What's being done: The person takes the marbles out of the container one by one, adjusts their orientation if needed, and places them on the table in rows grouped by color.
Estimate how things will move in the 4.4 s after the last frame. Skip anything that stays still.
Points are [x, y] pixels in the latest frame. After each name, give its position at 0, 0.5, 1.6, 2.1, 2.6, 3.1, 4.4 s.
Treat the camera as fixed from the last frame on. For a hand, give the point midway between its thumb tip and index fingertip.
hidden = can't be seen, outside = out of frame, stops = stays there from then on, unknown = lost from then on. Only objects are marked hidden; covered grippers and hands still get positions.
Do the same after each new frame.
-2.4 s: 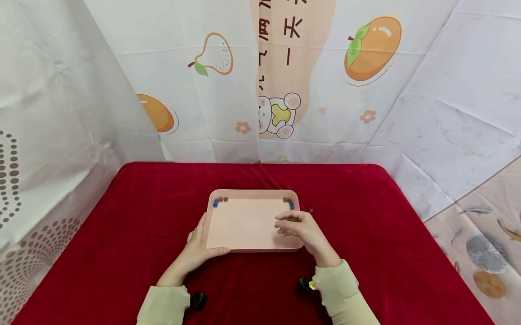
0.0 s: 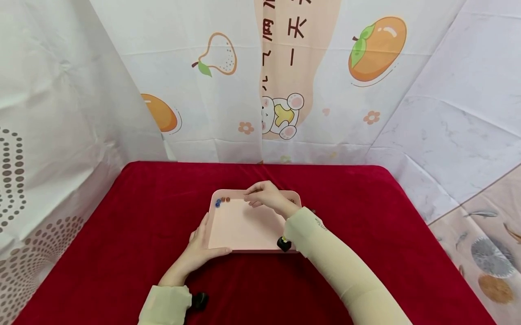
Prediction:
right hand: [241, 198] [233, 197] [223, 202] [222, 202] [220, 203] [220, 204] [225, 202]

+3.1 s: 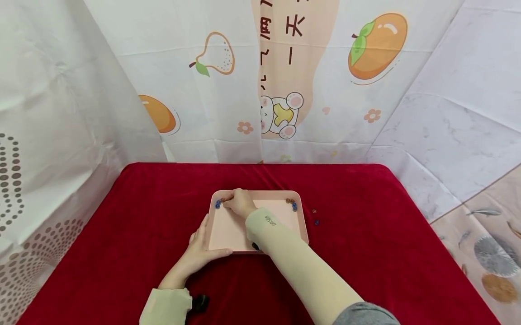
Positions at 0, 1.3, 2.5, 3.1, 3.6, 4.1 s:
right hand: [220, 205] [225, 203] [240, 192] [258, 187] [272, 189] [287, 192]

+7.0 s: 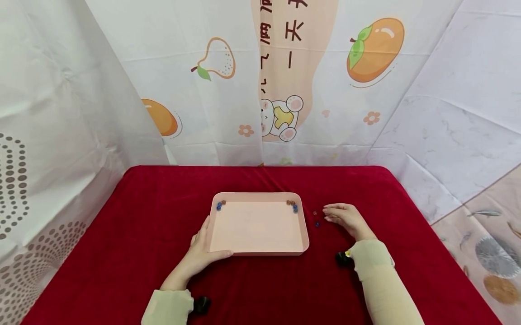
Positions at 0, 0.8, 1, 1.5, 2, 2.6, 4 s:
right hand: [325, 210] [324, 213] [323, 213] [323, 213] [327, 211] [326, 202] [278, 183]

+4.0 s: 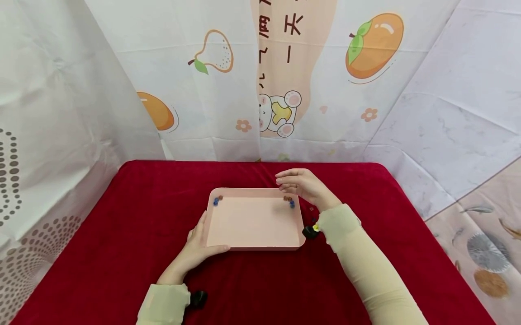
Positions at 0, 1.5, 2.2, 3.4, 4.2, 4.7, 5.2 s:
right hand: [276, 179] [237, 193] [225, 202] [214, 203] [211, 208] [210, 210] [210, 212]

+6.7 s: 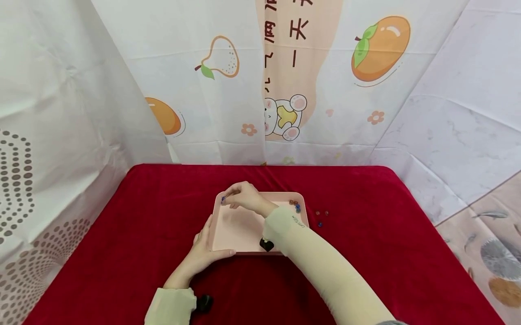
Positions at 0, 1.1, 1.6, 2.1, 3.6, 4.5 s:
blue marble: [223, 199] [238, 206] [250, 210] [266, 212] [317, 203] [330, 217]
right hand: [219, 202] [233, 210] [245, 214] [261, 215] [315, 205] [330, 217]

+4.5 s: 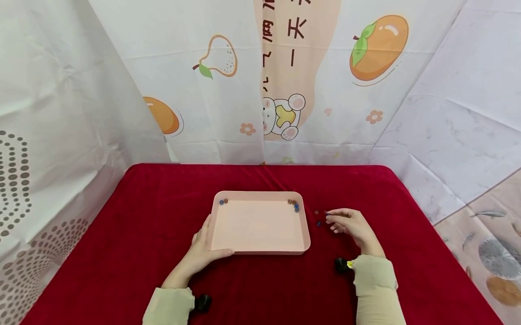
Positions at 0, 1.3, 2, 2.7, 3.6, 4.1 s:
right hand: [328, 217] [326, 224] [326, 225] [327, 216] [321, 202] [312, 202]

